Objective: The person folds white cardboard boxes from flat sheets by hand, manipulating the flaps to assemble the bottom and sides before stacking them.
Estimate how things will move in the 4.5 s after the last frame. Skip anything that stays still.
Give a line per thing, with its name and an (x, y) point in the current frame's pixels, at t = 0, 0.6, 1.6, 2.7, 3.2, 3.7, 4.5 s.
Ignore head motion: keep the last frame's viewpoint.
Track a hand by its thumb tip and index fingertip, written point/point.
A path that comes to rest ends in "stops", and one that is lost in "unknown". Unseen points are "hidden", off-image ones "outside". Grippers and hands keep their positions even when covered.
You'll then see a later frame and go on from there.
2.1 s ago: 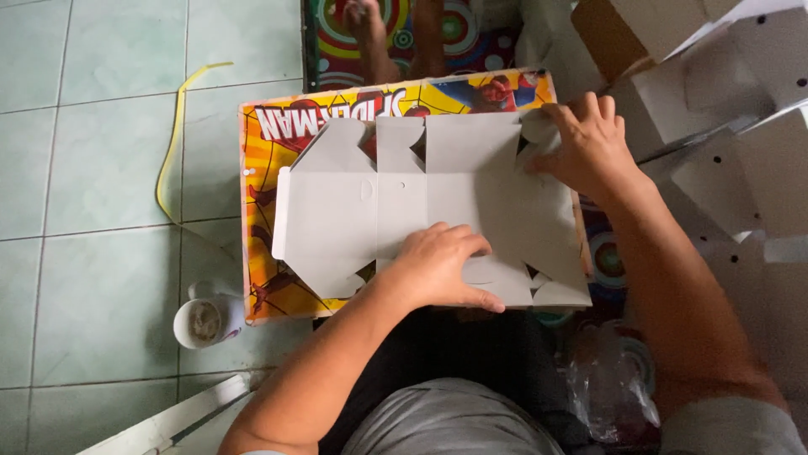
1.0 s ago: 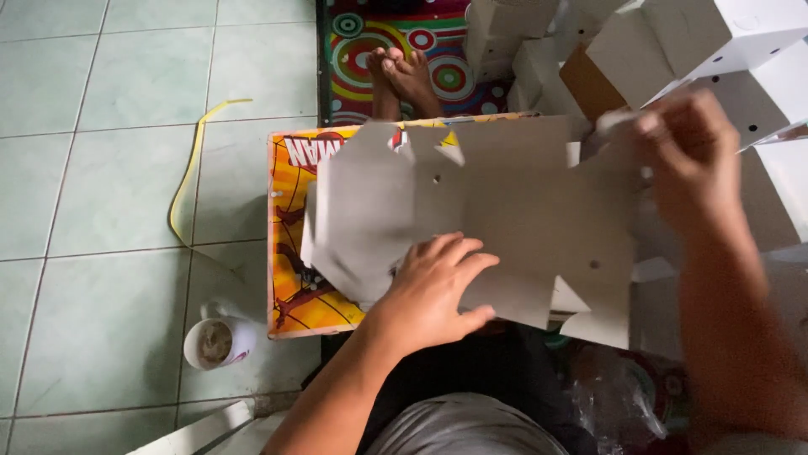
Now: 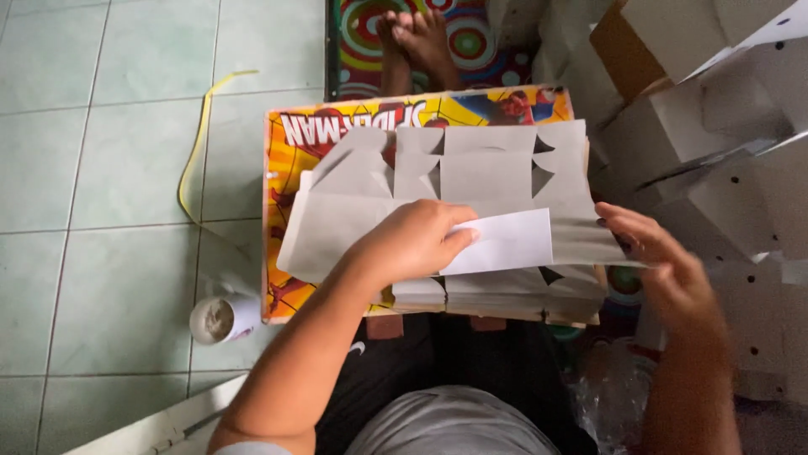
white cardboard box blank: (454, 212) (446, 205) (435, 194) (460, 183) (482, 185) (427, 174) (456, 230)
left hand: (470, 232)/(457, 243) (479, 243)/(455, 256) (360, 278)/(338, 240) (476, 237)/(490, 230) (486, 257)/(495, 232) (262, 228)/(336, 220) (358, 188)/(377, 202)
right hand: (646, 257)/(611, 220) (536, 239)/(547, 241) (527, 234)/(535, 233) (510, 246)/(516, 240) (500, 254)/(505, 244) (666, 212)/(672, 181) (532, 247)/(538, 222)

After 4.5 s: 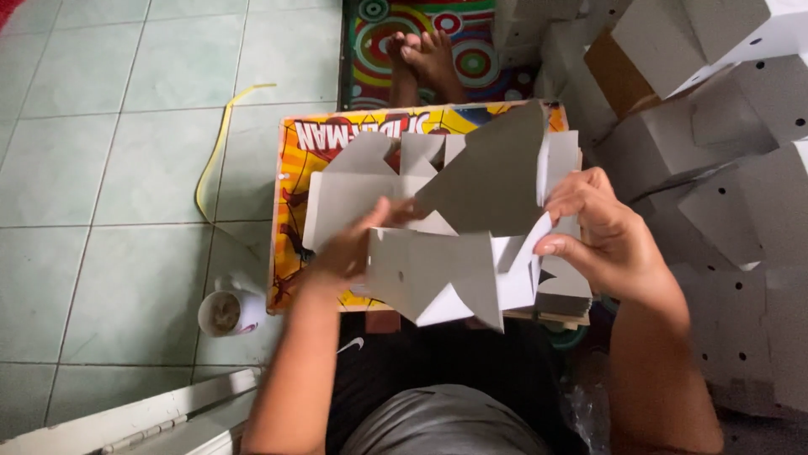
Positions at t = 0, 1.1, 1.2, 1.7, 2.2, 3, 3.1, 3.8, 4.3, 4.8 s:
white cardboard box blank: (467, 234) (471, 252) (467, 247) (531, 237) (547, 234) (553, 234) (549, 235) (552, 226) (550, 243) (551, 244)
left hand: (377, 192)/(393, 209) (429, 227)/(422, 249) (432, 218)/(425, 239) (491, 267)/(476, 281) (499, 260)/(494, 268) (514, 257)/(513, 265) (516, 259)/(518, 268) (516, 255)/(521, 264) (503, 272)/(488, 262) (510, 276)/(497, 261)
right hand: (540, 249)/(546, 227) (535, 258)/(543, 250) (545, 244)/(552, 233) (556, 261)/(562, 216) (577, 242)/(589, 223) (570, 237)/(591, 210) (557, 250)/(571, 223) (540, 269)/(542, 252) (542, 266)/(552, 260) (544, 272)/(550, 273)

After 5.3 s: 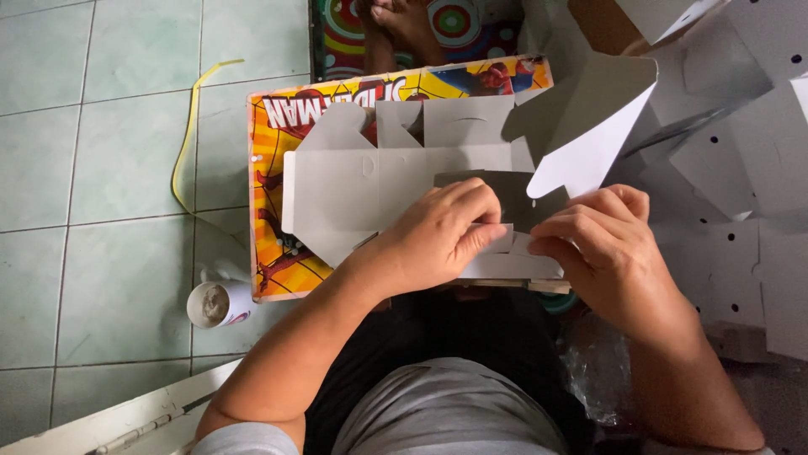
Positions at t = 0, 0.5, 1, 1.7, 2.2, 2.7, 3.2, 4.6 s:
white cardboard box blank: (537, 200) (539, 201) (539, 200) (538, 202) (540, 201) (541, 201) (562, 175) (473, 166)
left hand: (504, 227)/(483, 229) (513, 257)/(492, 235) (503, 262)/(493, 242) (506, 230)/(498, 222) (509, 239)/(510, 230) (514, 243)/(513, 226) (422, 192)/(419, 159) (413, 219)/(468, 190)
right hand: (534, 236)/(541, 242) (541, 240)/(545, 237) (540, 237)/(538, 240) (545, 231)/(553, 236) (543, 238)/(546, 243) (543, 247)/(550, 237) (570, 221)/(584, 218) (508, 209)/(516, 196)

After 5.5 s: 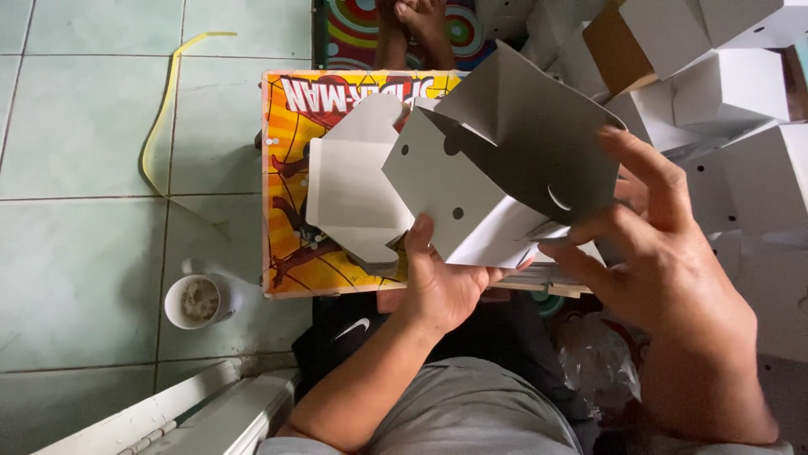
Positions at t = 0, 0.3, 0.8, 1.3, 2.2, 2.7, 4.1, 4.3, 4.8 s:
white cardboard box blank: (499, 171) (496, 172) (464, 184) (479, 184) (509, 222) (512, 229) (501, 231) (503, 230) (491, 216)
left hand: (427, 214)/(478, 191) (439, 226)/(478, 196) (432, 232)/(476, 198) (501, 264)/(396, 198) (503, 282)/(447, 224) (503, 289)/(450, 225) (488, 315)/(428, 179) (482, 297)/(438, 177) (494, 268)/(460, 191)
right hand: (552, 241)/(573, 236) (543, 239)/(562, 224) (528, 246)/(592, 198) (650, 221)/(668, 159) (562, 202)/(531, 197) (596, 239)/(531, 215) (577, 309)/(548, 186) (536, 284)/(543, 160) (518, 267)/(547, 173)

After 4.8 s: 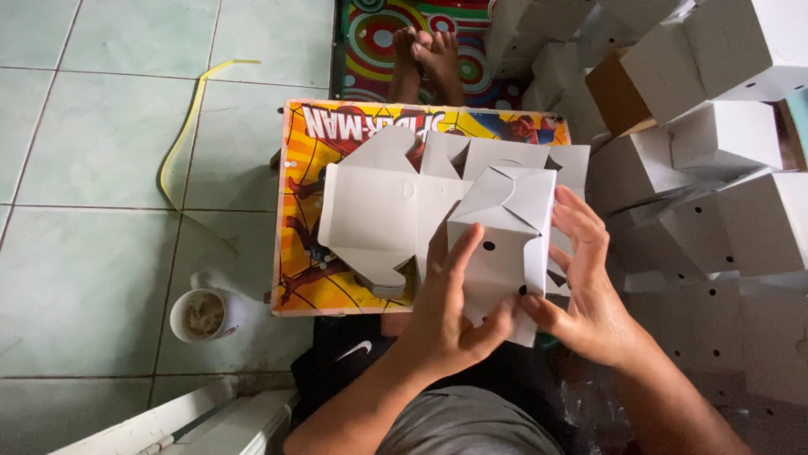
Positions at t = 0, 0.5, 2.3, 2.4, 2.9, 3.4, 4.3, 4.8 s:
white cardboard box blank: (427, 206) (427, 206) (460, 221) (462, 219) (465, 223) (453, 239) (466, 237) (458, 234)
left hand: (505, 300)/(475, 225) (507, 308)/(459, 216) (465, 288)/(465, 274) (465, 277)/(458, 276) (444, 238)/(453, 220) (444, 308)/(452, 262) (484, 271)/(450, 267) (489, 275)/(489, 284)
right hand: (527, 300)/(556, 212) (541, 305)/(555, 220) (778, 214)/(785, 222) (766, 211)/(766, 237) (593, 324)/(588, 271) (557, 297)/(544, 286) (566, 277)/(570, 282) (529, 272)/(535, 274)

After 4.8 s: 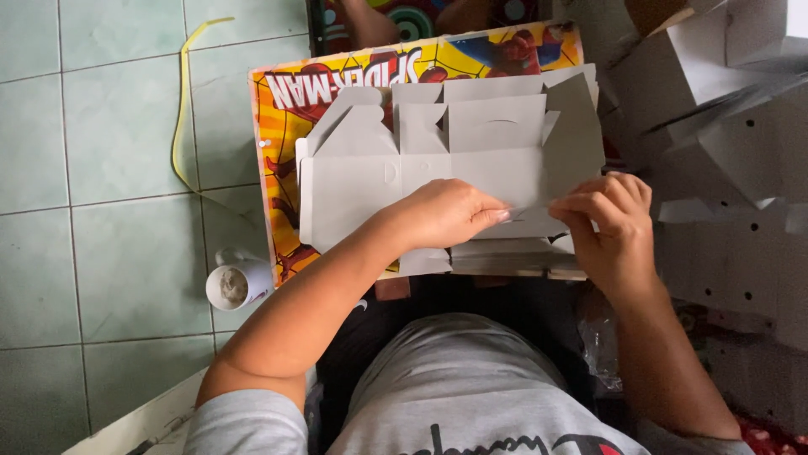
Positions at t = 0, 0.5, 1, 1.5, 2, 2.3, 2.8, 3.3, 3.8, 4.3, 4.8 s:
white cardboard box blank: (454, 171) (449, 169) (448, 146) (480, 149) (497, 143) (512, 139) (599, 95) (530, 178) (462, 178) (472, 188) (467, 189)
left hand: (497, 215)/(504, 222) (497, 220)/(506, 223) (416, 233)/(403, 201) (465, 194)/(458, 176) (491, 204)/(493, 195) (498, 218)/(509, 201) (459, 228)/(452, 193) (423, 232)/(392, 176) (436, 214)/(417, 223) (450, 196)/(431, 210) (468, 219)/(415, 194)
right hand: (551, 204)/(557, 207) (525, 216)/(529, 215) (571, 189)/(584, 185) (557, 194)/(564, 192) (534, 207)/(539, 202) (527, 216)/(535, 211) (618, 204)/(615, 192) (585, 194)/(576, 174) (569, 211)/(555, 144) (533, 197)/(541, 194) (556, 185)/(560, 192)

